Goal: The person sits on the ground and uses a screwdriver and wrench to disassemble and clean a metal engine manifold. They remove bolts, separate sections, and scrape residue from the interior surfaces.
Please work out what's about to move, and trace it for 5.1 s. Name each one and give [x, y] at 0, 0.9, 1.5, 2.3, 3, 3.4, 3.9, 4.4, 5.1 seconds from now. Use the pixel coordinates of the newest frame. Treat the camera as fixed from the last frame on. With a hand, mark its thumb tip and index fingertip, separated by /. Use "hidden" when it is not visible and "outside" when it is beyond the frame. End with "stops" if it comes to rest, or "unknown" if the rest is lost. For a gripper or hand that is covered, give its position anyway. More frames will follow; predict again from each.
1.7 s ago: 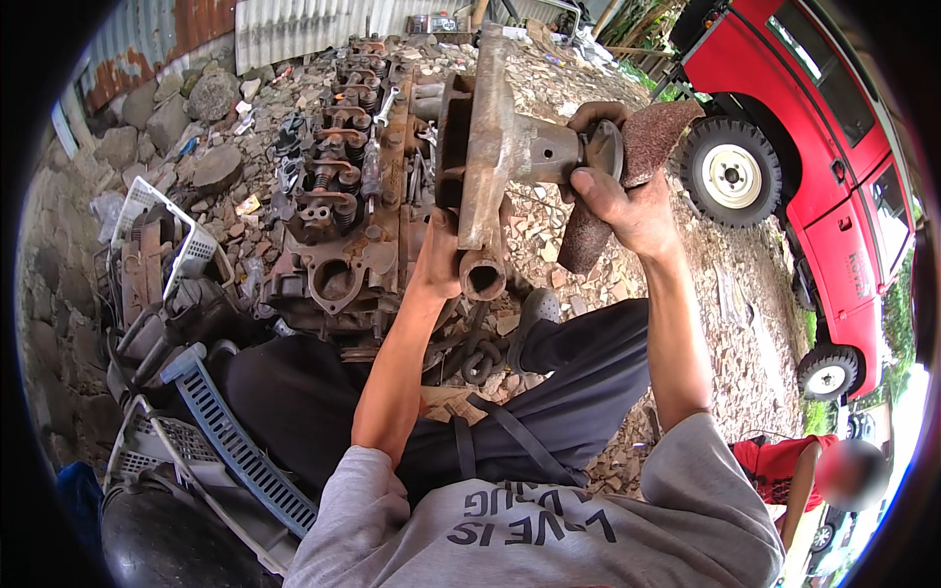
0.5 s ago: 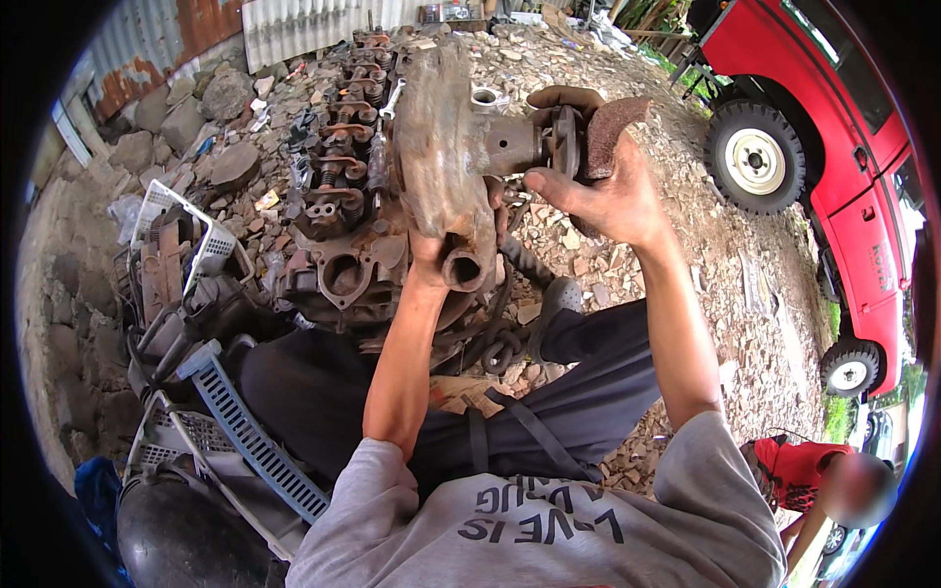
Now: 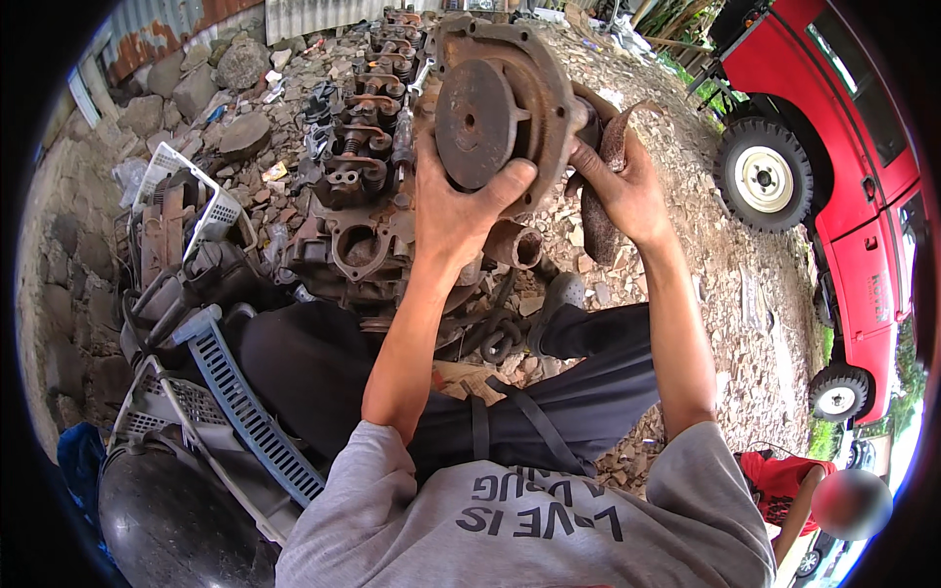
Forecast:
rusty water pump housing: [500, 125] [429, 107] [338, 61] [301, 89] [329, 81] [338, 75] [331, 75] [332, 74] [371, 83]
brown sandpaper strip: [606, 169] [559, 219] [501, 261] [478, 265] [479, 148] [453, 112] [439, 89] stops
screwdriver with worn dark handle: [403, 135] [403, 135] [403, 135] [403, 135] [403, 135] [403, 135] [402, 128] [465, 132] [451, 148]
left hand: [531, 169]/[466, 119] [404, 162]/[380, 108] [345, 81]/[284, 60] [296, 90]/[282, 96] [333, 93]/[291, 83] [346, 98]/[301, 80] [341, 101]/[297, 80] [345, 96]/[301, 80] [381, 133]/[307, 71]
right hand: [563, 147]/[577, 96] [532, 234]/[542, 218] [512, 275]/[490, 232] [491, 280]/[473, 237] [475, 46]/[468, 58] [446, 34]/[460, 39] [401, 137]/[424, 131] [506, 156]/[461, 123] [465, 154]/[459, 138]

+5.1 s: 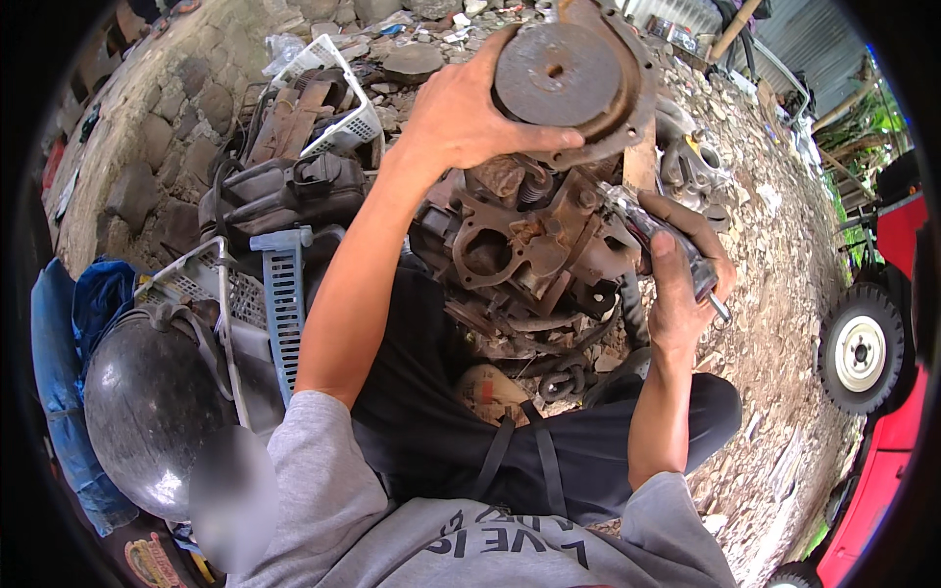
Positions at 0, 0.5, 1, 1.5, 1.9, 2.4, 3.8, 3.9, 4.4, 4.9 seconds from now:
rusty water pump housing: [576, 85] [533, 54] [548, 63] [543, 64] [577, 65] [606, 89] [602, 81] stops
screwdriver with worn dark handle: [654, 238] [658, 213] [697, 190] [635, 120] [637, 142] [647, 159] [716, 120] [701, 103] [673, 107] [664, 130]
left hand: [567, 147]/[508, 35] [541, 84]/[497, 46] [548, 105]/[497, 39] [541, 106]/[503, 39] [573, 111]/[533, 47] [600, 115]/[550, 70] [592, 100]/[551, 76] [596, 102]/[550, 74] [587, 99]/[558, 78] [597, 104]/[563, 80]
right hand: [650, 229]/[648, 203] [679, 222]/[665, 192] [718, 216]/[714, 174] [610, 113]/[627, 97] [603, 127]/[619, 106] [619, 151]/[629, 131] [761, 129]/[709, 172] [701, 105]/[675, 156] [675, 114]/[657, 163] [629, 128]/[626, 158]

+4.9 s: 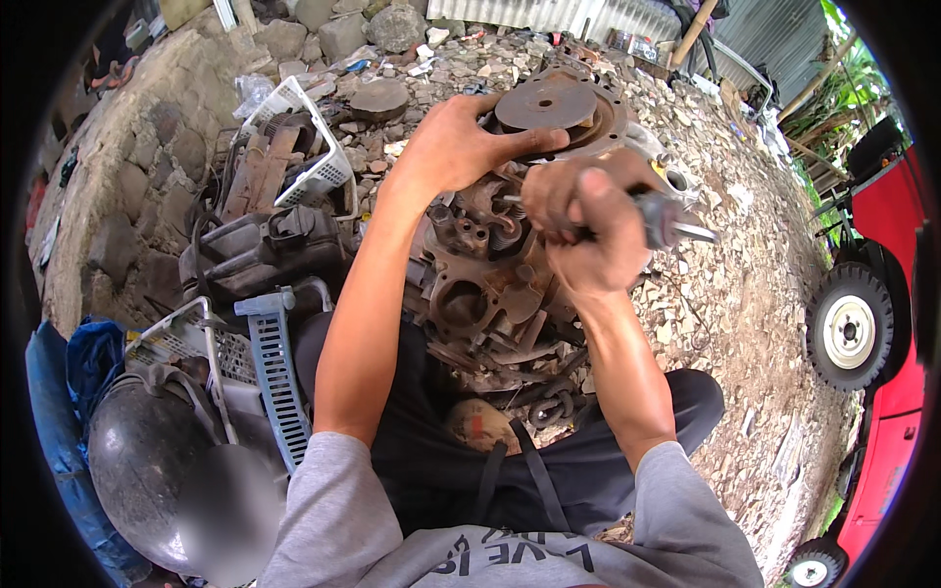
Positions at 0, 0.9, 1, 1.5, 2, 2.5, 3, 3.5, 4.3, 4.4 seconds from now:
rusty water pump housing: [563, 113] [563, 116] [568, 113] [568, 116] [562, 119] [556, 116] [567, 112] [559, 119] [528, 118] [530, 118]
screwdriver with worn dark handle: [625, 216] [637, 250] [597, 219] [600, 265] [656, 263] [574, 224] [600, 226] [593, 251] [558, 272] [561, 277]
left hand: [562, 145]/[528, 119] [561, 142]/[525, 121] [563, 144]/[529, 120] [565, 143]/[528, 126] [553, 140]/[517, 127] [549, 140]/[522, 122] [564, 145]/[528, 122] [554, 141]/[515, 119] [513, 120]/[469, 102] [513, 119]/[468, 98]
right hand: [593, 184]/[592, 213] [605, 203]/[600, 228] [568, 191]/[571, 214] [569, 232]/[567, 255] [651, 225]/[627, 242] [522, 190]/[524, 202] [569, 178]/[563, 209] [580, 258]/[588, 228] [551, 304]/[569, 250] [551, 306]/[565, 249]

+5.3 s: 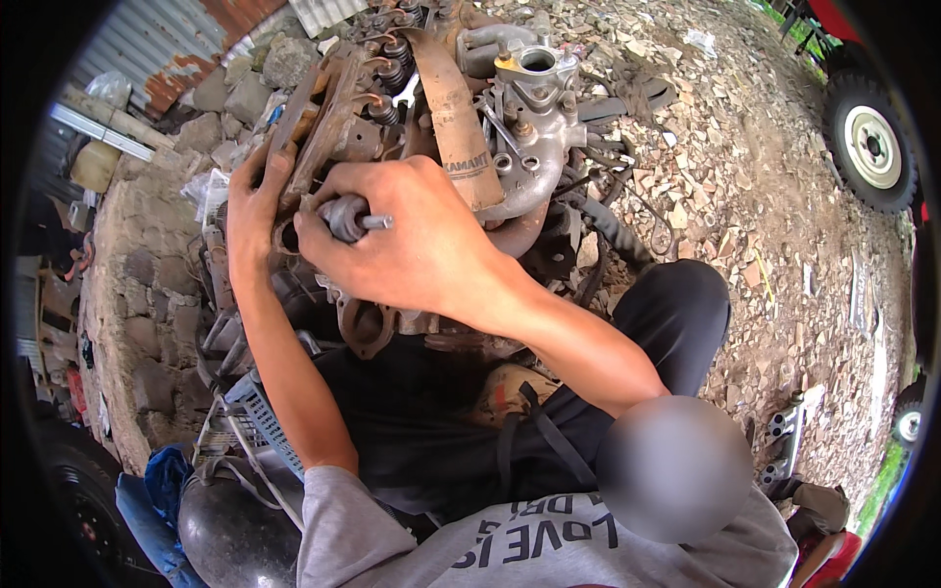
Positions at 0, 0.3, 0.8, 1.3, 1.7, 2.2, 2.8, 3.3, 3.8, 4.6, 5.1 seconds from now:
rusty water pump housing: [326, 121] [318, 124] [323, 120] [340, 107] [337, 101] [339, 106] [334, 105] [334, 103] [331, 104] [260, 123] [260, 123]
screwdriver with worn dark handle: [341, 218] [321, 241] [325, 227] [339, 233] [347, 249] [359, 247] [364, 250] [367, 247] [365, 258] [474, 101] [499, 41]
left hand: [288, 147]/[291, 137] [281, 150]/[292, 144] [288, 143]/[296, 143] [318, 134]/[324, 135] [330, 134]/[325, 130] [331, 146]/[315, 129] [327, 142]/[314, 126] [328, 143]/[319, 133] [328, 142]/[318, 134] [241, 146]/[250, 123] [217, 142]/[233, 109]
right hand: [320, 223]/[339, 212] [311, 235]/[337, 231] [306, 226]/[324, 220] [317, 245]/[331, 217] [361, 262]/[322, 231] [389, 261]/[338, 246] [388, 266]/[347, 246] [366, 269]/[371, 222] [369, 277]/[362, 237] [570, 74]/[513, 56] outside/[513, 1]

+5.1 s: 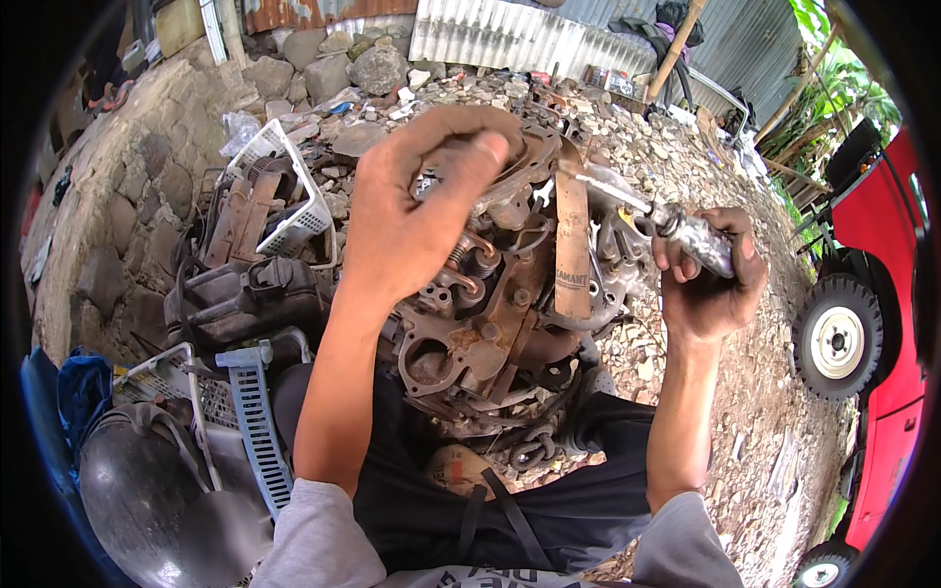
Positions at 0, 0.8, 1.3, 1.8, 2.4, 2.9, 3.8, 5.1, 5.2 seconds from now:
rusty water pump housing: [518, 159] [518, 159] [518, 159] [518, 159] [518, 159] [518, 159] [518, 159] [501, 169] [498, 168]
screwdriver with worn dark handle: [688, 235] [671, 227] [679, 224] [660, 222] [657, 222] [627, 224] [607, 227] [526, 252] [515, 247]
left hand: [504, 148]/[502, 124] [553, 205]/[549, 180] [535, 219]/[528, 247] [571, 229]/[567, 176] [549, 197]/[547, 190] [493, 210]/[478, 208] [503, 229]/[492, 240] [442, 179]/[438, 168] [440, 179]/[438, 169]
right hand: [757, 242]/[707, 218] [726, 208]/[680, 208] [716, 200]/[700, 227] [696, 192]/[687, 236] [701, 185]/[681, 226] [679, 200]/[642, 204] [673, 203]/[631, 209] [535, 235]/[549, 229] [530, 226]/[544, 218]

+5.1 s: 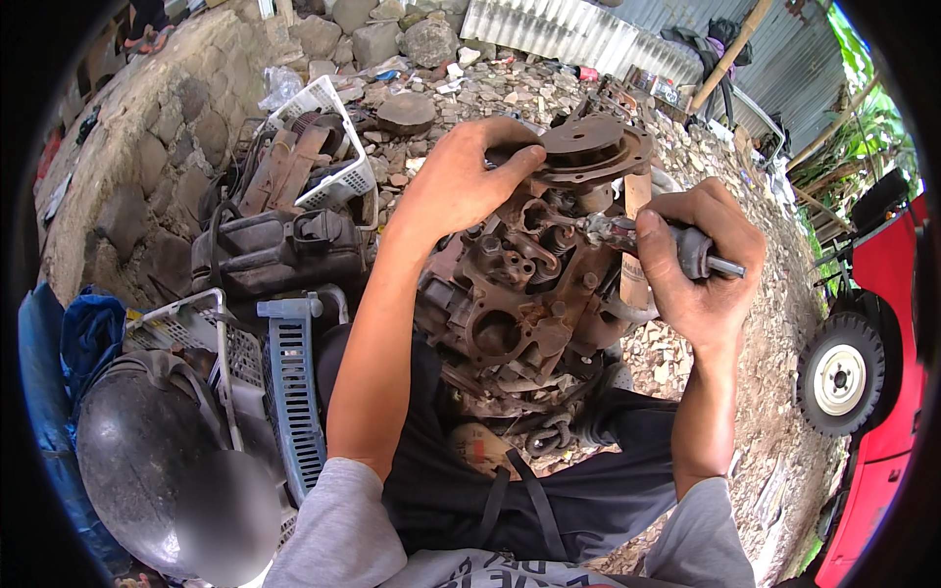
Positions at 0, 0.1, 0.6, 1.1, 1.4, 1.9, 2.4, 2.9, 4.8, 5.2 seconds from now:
screwdriver with worn dark handle: [632, 237] [625, 230] [621, 210] [633, 239] [624, 237] [630, 166] [555, 131] [522, 119] [569, 146] [557, 143]
silver wrench: [619, 185] [619, 185] [619, 185] [619, 185] [619, 185] [619, 185] [619, 185] [619, 185] [719, 179] [823, 155]
left hand: [539, 155]/[528, 144] [539, 154]/[528, 145] [573, 136]/[577, 135] [585, 143]/[585, 142] [588, 143]/[588, 143] [589, 209]/[606, 147] [591, 155]/[573, 147] [552, 121]/[552, 137] [624, 173]/[601, 174] [610, 170]/[589, 175]
right hand: [643, 223]/[654, 219] [643, 213]/[654, 209] [617, 185]/[634, 182] [636, 215]/[656, 221] [632, 214]/[650, 220] [596, 171]/[611, 151] [679, 256]/[677, 248] [613, 209]/[616, 191] [707, 217]/[713, 203] [747, 197]/[749, 185]

